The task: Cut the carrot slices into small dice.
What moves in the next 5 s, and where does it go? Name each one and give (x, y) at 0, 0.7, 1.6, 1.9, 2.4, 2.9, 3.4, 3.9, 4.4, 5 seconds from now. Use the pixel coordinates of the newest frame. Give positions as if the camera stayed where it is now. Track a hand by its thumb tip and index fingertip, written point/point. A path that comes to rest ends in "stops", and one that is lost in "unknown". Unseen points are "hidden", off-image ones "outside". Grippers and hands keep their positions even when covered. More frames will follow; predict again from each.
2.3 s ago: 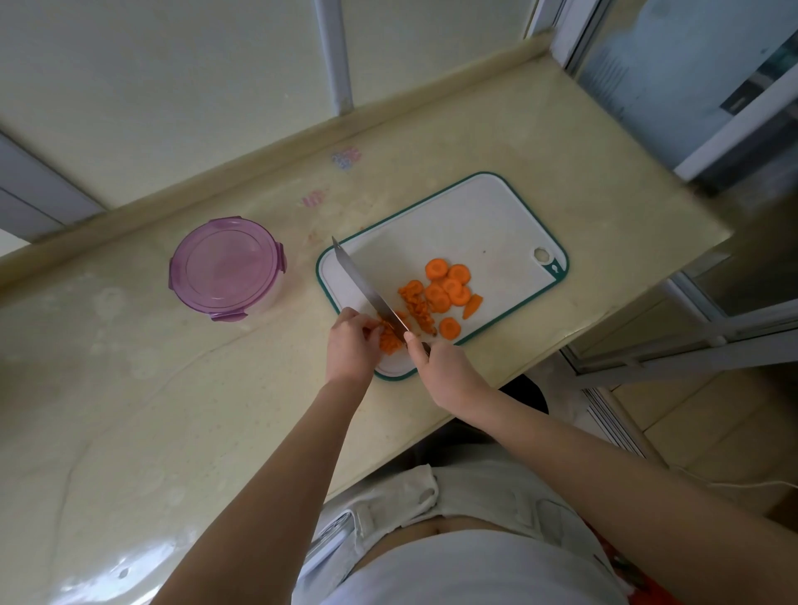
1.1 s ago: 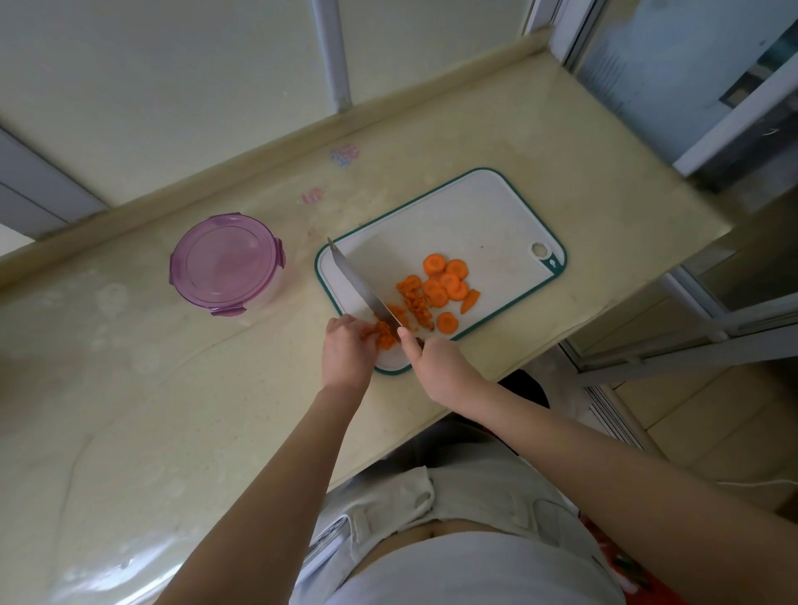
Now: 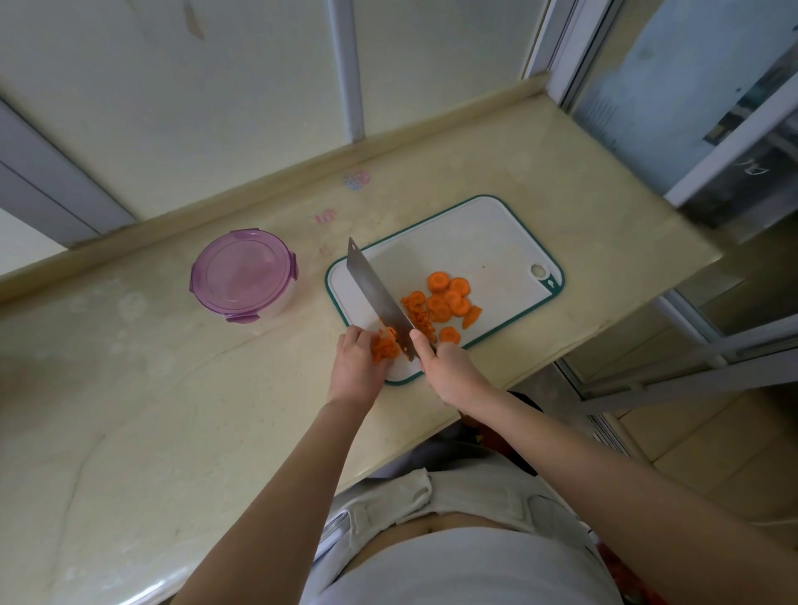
kitchen knife: (388, 308) (371, 316) (380, 311) (371, 316) (376, 314) (385, 308) (373, 317) (373, 314) (382, 302) (379, 311)
left hand: (387, 352)/(376, 332) (384, 352)/(381, 348) (373, 349)/(370, 334) (379, 351)/(376, 344) (379, 352)/(378, 348) (376, 346)/(385, 336) (378, 349)/(387, 351) (378, 353)/(384, 353) (379, 350)/(380, 346) (379, 350)/(381, 344)
right hand: (410, 331)/(430, 373) (398, 345)/(419, 387) (405, 336)/(427, 379) (395, 343)/(417, 385) (402, 336)/(420, 377) (409, 333)/(433, 373) (401, 342)/(417, 377) (399, 341)/(413, 374) (410, 328)/(432, 369) (404, 338)/(418, 369)

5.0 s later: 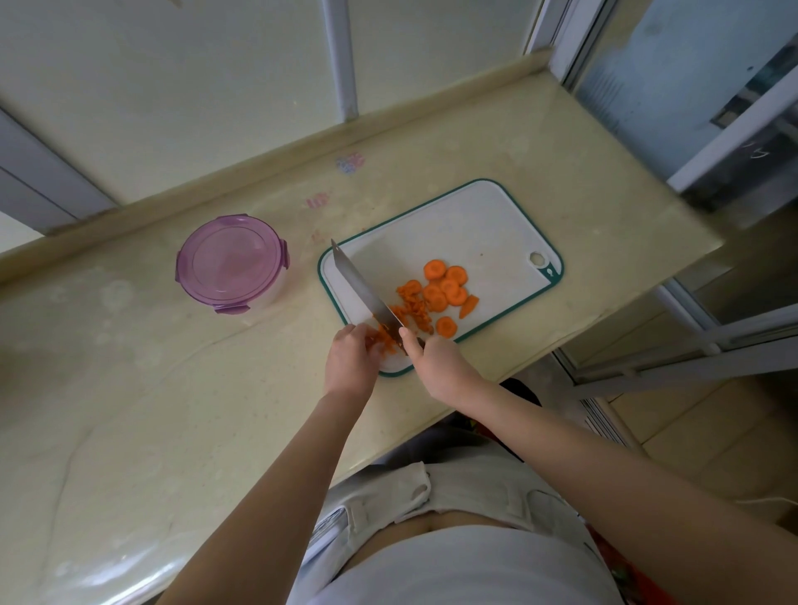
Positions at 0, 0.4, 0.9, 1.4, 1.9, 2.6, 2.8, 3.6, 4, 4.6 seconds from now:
right hand: (400, 330)/(414, 362) (404, 327)/(425, 365) (410, 326)/(435, 370) (399, 341)/(422, 382) (398, 345)/(415, 386) (401, 337)/(421, 381) (401, 334)/(419, 379) (399, 323)/(417, 365) (399, 330)/(422, 372) (390, 335)/(408, 375)

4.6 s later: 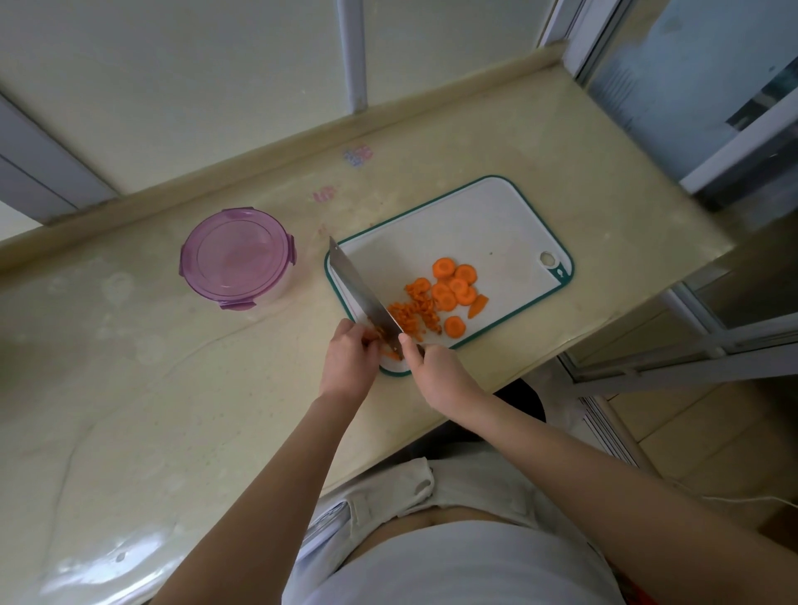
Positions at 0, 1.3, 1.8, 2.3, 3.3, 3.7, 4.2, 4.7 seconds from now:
kitchen knife: (373, 307) (372, 302) (369, 297) (375, 301) (378, 298) (443, 238) (483, 231) (489, 233)
bunch of chopped carrot pieces: (388, 336) (397, 326) (401, 321) (405, 319) (407, 319) (425, 313) (438, 324) (438, 324)
left hand: (370, 341)/(374, 339) (380, 345)/(377, 347) (378, 342)/(376, 344) (379, 345)/(378, 347) (382, 344)/(384, 341) (414, 304)/(405, 285) (444, 293)/(433, 273) (465, 291)/(469, 265)
right hand: (399, 335)/(417, 376) (397, 331)/(419, 375) (396, 326)/(417, 371) (402, 328)/(422, 370) (405, 328)/(424, 372) (464, 280)/(467, 325) (498, 270)/(498, 316) (503, 273)/(502, 320)

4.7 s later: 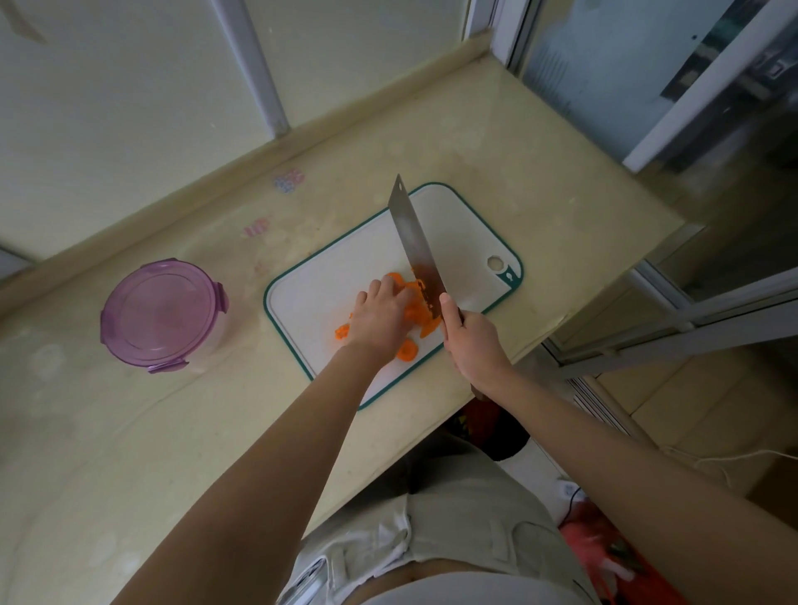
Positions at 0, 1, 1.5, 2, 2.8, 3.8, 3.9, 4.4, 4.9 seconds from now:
kitchen knife: (420, 254) (433, 265) (425, 272) (326, 345) (355, 310) (341, 331) (341, 331) (337, 330) (334, 329)
bunch of chopped carrot pieces: (381, 357) (381, 357) (381, 357) (365, 344) hidden (374, 334) stops
small stack of carrot slices: (394, 316) (396, 315) (392, 315) (281, 328) (331, 350) (334, 360) (338, 360) (341, 361) (347, 362)
left hand: (412, 312)/(414, 284) (389, 315)/(393, 297) (385, 309)/(387, 301) (293, 325)/(283, 322) (336, 351)/(330, 341) (334, 357)/(331, 345) (336, 356)/(333, 347) (341, 353)/(328, 343) (344, 360)/(333, 345)
right hand: (441, 294)/(447, 343) (451, 303)/(456, 351) (444, 313)/(453, 361) (358, 368)/(382, 413) (381, 332)/(398, 379) (369, 358)/(392, 399) stops

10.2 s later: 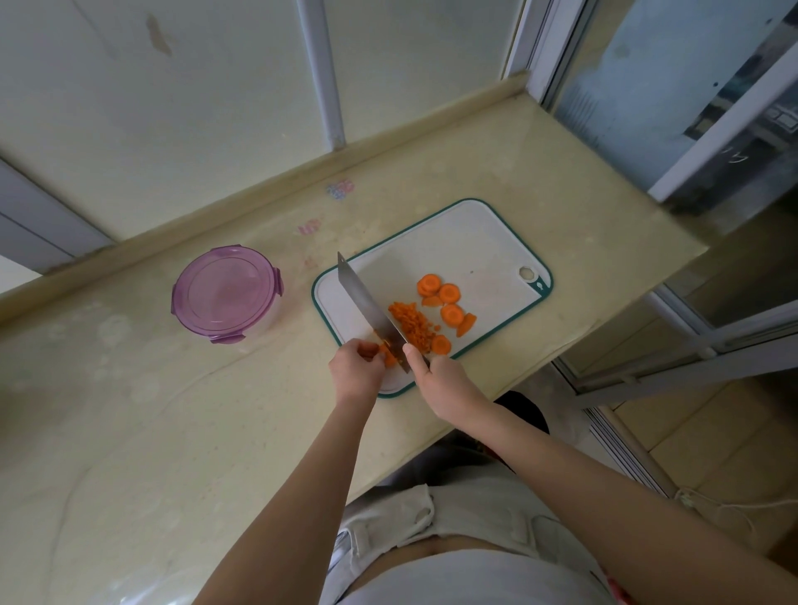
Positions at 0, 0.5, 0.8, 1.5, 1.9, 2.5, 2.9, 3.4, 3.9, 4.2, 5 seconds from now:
right hand: (405, 346)/(426, 387) (402, 352)/(418, 390) (394, 352)/(406, 379) (400, 347)/(413, 381) (400, 347)/(420, 386) (406, 353)/(428, 397) (399, 357)/(419, 398) (394, 353)/(409, 382) (403, 344)/(423, 385) (406, 347)/(423, 387) (399, 355)/(423, 399)

